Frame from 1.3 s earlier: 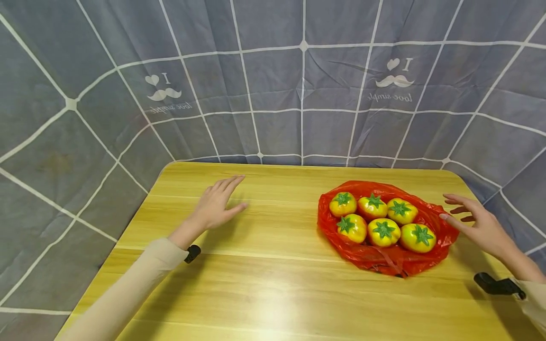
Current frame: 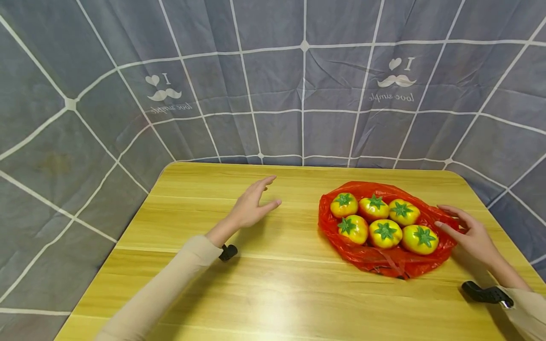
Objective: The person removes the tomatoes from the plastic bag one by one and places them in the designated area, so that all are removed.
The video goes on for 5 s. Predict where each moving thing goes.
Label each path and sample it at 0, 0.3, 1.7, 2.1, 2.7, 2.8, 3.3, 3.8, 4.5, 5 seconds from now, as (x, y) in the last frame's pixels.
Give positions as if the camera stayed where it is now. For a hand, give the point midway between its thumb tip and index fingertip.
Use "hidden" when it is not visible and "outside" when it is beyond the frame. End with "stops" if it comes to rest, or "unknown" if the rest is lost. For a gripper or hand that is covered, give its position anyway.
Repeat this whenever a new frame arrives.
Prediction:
left hand: (275, 188) (285, 190) (327, 192) (332, 195) (339, 196) (340, 196) (341, 198) (340, 201) (341, 205) (341, 206)

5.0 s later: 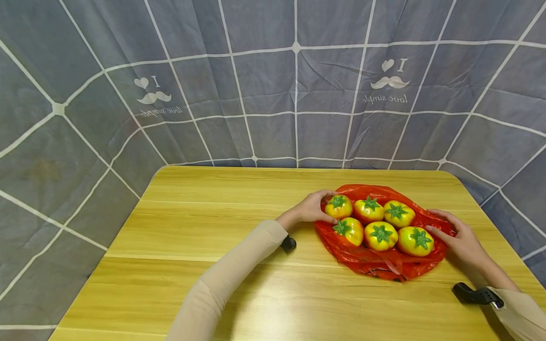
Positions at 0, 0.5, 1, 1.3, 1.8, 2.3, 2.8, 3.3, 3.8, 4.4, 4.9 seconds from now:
yellow tomato with green top: (339, 207) (337, 204) (336, 202) (336, 202) (330, 200) (313, 198) (299, 198) (294, 199) stops
left hand: (336, 208) (335, 205) (334, 202) (334, 202) (329, 201) (311, 199) (297, 198) (292, 200) stops

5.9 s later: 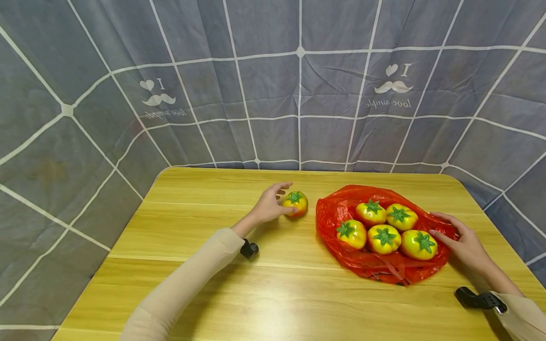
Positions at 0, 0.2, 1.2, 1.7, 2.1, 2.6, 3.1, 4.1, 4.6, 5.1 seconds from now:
left hand: (292, 197) (292, 194) (313, 197) (328, 204) (340, 211) (344, 215) (343, 221) (347, 234) stops

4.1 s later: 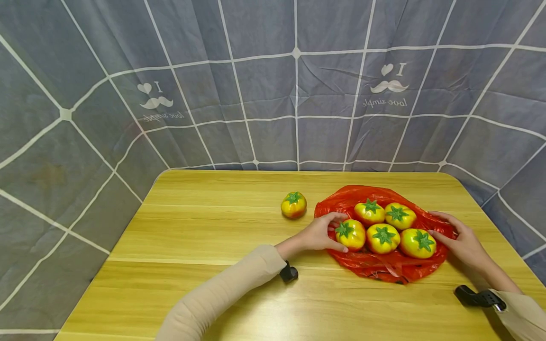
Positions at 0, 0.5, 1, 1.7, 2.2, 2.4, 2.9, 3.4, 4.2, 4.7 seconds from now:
yellow tomato with green top: (351, 234) (350, 234) (351, 233) (351, 227) (349, 220) (348, 219) (340, 215) (330, 211) (306, 203) (287, 203)
left hand: (346, 234) (347, 234) (347, 234) (348, 228) (346, 221) (345, 220) (338, 215) (327, 211) (303, 203) (285, 203)

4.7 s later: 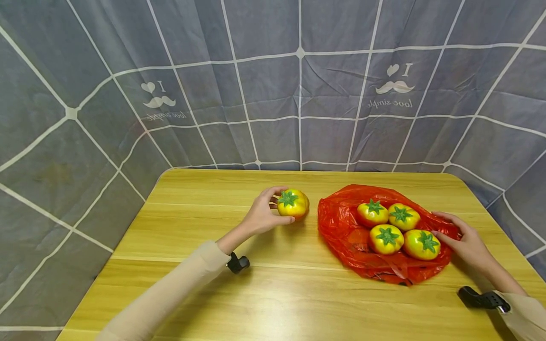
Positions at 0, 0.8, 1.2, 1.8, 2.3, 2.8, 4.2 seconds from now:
yellow tomato with green top: (291, 204) (267, 208) (263, 205) (267, 202) (271, 202) stops
left hand: (289, 204) (265, 209) (261, 205) (265, 202) (267, 202) (270, 201) (265, 201)

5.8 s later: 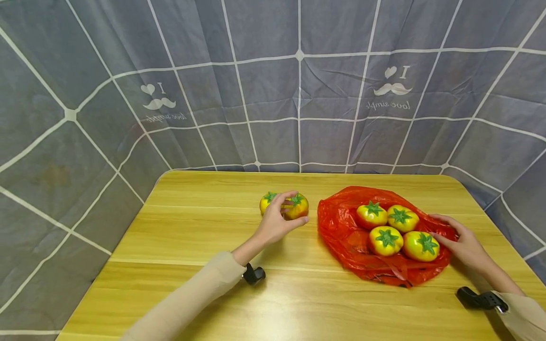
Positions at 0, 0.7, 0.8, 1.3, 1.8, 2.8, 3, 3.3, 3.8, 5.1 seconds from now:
left hand: (300, 205) (326, 209) (330, 210) (344, 213) (360, 221) (379, 226) (383, 229) (384, 232) (382, 236) (384, 241)

